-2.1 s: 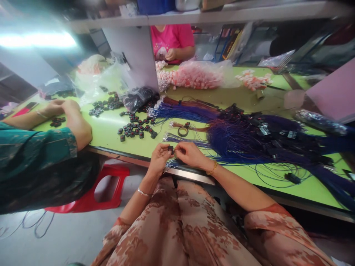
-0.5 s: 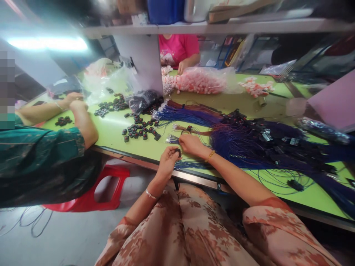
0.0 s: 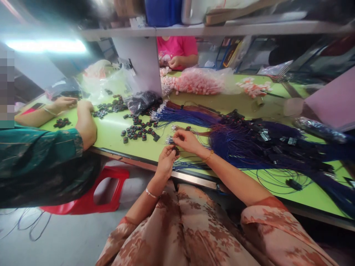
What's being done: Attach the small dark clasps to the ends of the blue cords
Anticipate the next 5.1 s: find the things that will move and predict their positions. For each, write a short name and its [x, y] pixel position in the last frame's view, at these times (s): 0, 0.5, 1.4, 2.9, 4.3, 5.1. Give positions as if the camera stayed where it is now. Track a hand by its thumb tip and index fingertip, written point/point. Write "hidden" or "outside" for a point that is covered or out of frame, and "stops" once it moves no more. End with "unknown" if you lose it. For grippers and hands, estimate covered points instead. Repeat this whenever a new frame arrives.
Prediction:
small dark clasp: [176, 150] [176, 151] [177, 152] [177, 152] [177, 151] [180, 143]
blue cord with metal tip: [197, 146] [201, 156] [203, 157] [199, 154] [200, 150] [203, 151]
brown cord with metal tip: hidden hidden hidden hidden [198, 129] [203, 140]
left hand: [177, 150]/[174, 147] [175, 150]/[174, 147] [177, 150]/[174, 148] [178, 151]/[175, 149] [179, 151]/[176, 149] [180, 141]/[177, 139]
right hand: [175, 140]/[175, 142] [182, 150]/[185, 154] [181, 152]/[182, 154] [238, 128]/[246, 118] [194, 127]/[194, 128] [187, 139]/[188, 141]

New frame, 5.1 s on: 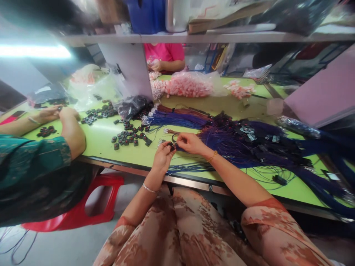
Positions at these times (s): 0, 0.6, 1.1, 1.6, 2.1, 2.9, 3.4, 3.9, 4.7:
small dark clasp: [172, 147] [173, 147] [175, 147] [219, 112] [227, 121] hidden hidden hidden hidden
small dark clasp: hidden hidden hidden hidden [149, 142] [157, 152] [162, 154] stops
blue cord with metal tip: [194, 154] [195, 154] [198, 155] [208, 136] hidden hidden hidden hidden hidden
brown cord with metal tip: [194, 143] [198, 146] [199, 148] hidden hidden hidden hidden hidden hidden
left hand: [171, 146]/[169, 144] [173, 147]/[171, 144] [176, 147]/[173, 144] [177, 157]/[175, 149] [149, 145]/[149, 143] [156, 153]/[156, 148] [162, 154]/[160, 149] [165, 155]/[162, 150] [165, 157]/[162, 153]
right hand: [179, 143]/[179, 145] [178, 145]/[180, 147] [179, 146]/[180, 148] [218, 121]/[220, 112] [223, 124]/[225, 118] [169, 156]/[168, 156] [170, 155]/[171, 157] [169, 155]/[172, 159] [174, 149]/[175, 151]

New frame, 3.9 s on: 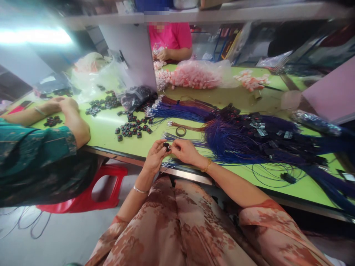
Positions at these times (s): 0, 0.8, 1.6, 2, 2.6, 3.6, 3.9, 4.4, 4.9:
small dark clasp: [166, 146] [165, 148] [167, 146] [167, 146] [168, 147] [170, 144] [171, 145] [171, 145] [175, 139]
blue cord with metal tip: [194, 158] [188, 158] [189, 155] hidden hidden [194, 154] [194, 154] [193, 154] [197, 151]
brown cord with metal tip: hidden hidden hidden hidden hidden hidden [194, 126] [193, 127] [200, 135]
left hand: [168, 148]/[165, 142] [168, 150]/[165, 146] [169, 148]/[167, 144] [168, 146]/[167, 142] [169, 146]/[167, 142] [172, 145]/[170, 141] [172, 144]/[169, 141] [172, 144]/[169, 141] [175, 140]/[174, 136]
right hand: [172, 148]/[175, 152] [177, 142]/[178, 145] [169, 138]/[169, 140] [173, 145]/[174, 146] [173, 148]/[175, 149] [183, 129]/[182, 130] [189, 125]/[188, 126] [178, 125]/[178, 127] [182, 134]/[181, 134]

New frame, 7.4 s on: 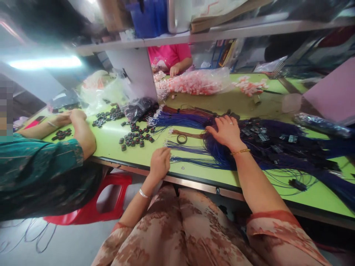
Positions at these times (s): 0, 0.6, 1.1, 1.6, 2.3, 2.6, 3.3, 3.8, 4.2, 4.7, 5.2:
small dark clasp: hidden [148, 149] [149, 152] [157, 152] [168, 154] [168, 154] [169, 159] [168, 159] [168, 159] [168, 156] [171, 155]
left hand: [169, 154]/[172, 149] [148, 152]/[150, 149] [150, 156]/[150, 147] [157, 156]/[154, 149] [168, 152]/[168, 148] [168, 153]/[168, 148] [170, 157]/[167, 156] [168, 157]/[167, 155] [169, 157]/[167, 155] [169, 155]/[167, 153] [171, 152]/[169, 150]
right hand: [208, 127]/[216, 118] [187, 159]/[187, 161] [187, 156]/[188, 159] [177, 154]/[177, 154] [175, 157]/[176, 158] [175, 157]/[176, 159] [173, 159]/[175, 163] [189, 147]/[188, 148] [189, 146]/[188, 147] [173, 143]/[173, 145] [178, 153]/[180, 156]

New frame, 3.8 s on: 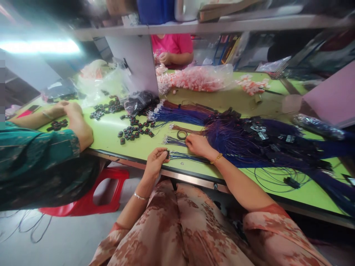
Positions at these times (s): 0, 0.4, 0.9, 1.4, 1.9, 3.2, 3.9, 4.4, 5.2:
small dark clasp: [168, 154] [168, 154] [168, 151] [171, 150] [172, 150] [172, 148] [172, 148] [176, 147] [179, 143]
blue cord with metal tip: [193, 159] [192, 158] [191, 157] hidden hidden [194, 156] [193, 156] [196, 156] [201, 153]
brown cord with metal tip: hidden hidden hidden hidden hidden hidden [193, 131] [195, 128] [204, 142]
left hand: [168, 152]/[166, 150] [169, 152]/[167, 151] [170, 150]/[167, 148] [171, 147]/[170, 145] [172, 148]/[170, 145] [173, 147]/[169, 145] [173, 147]/[170, 146] [177, 146]/[173, 144] [178, 141]/[175, 140]
right hand: [188, 143]/[188, 144] [189, 142]/[188, 143] [173, 138]/[173, 140] [178, 148]/[179, 151] [177, 149]/[180, 153] [189, 128]/[189, 129] [190, 128]/[191, 129] [180, 124]/[180, 126] [184, 141]/[185, 141]

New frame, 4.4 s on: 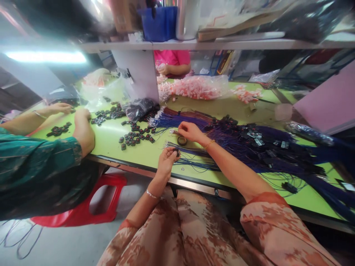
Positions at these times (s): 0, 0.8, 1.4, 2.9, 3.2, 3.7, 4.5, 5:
small dark clasp: hidden hidden hidden hidden [149, 151] [160, 149] [170, 156] [170, 157]
brown cord with metal tip: [195, 134] [204, 148] [204, 149] hidden hidden hidden hidden hidden
left hand: [178, 151]/[174, 149] [179, 147]/[176, 146] [180, 147]/[177, 146] [150, 147]/[154, 145] [150, 151]/[151, 149] [161, 149]/[159, 145] [169, 155]/[169, 151] [172, 157]/[170, 154]
right hand: [180, 131]/[180, 132] [185, 147]/[185, 147] [184, 148]/[184, 149] [191, 153]/[189, 153] [188, 159]/[189, 162] [184, 156]/[184, 158] [176, 159]/[178, 160] [176, 160]/[176, 162]

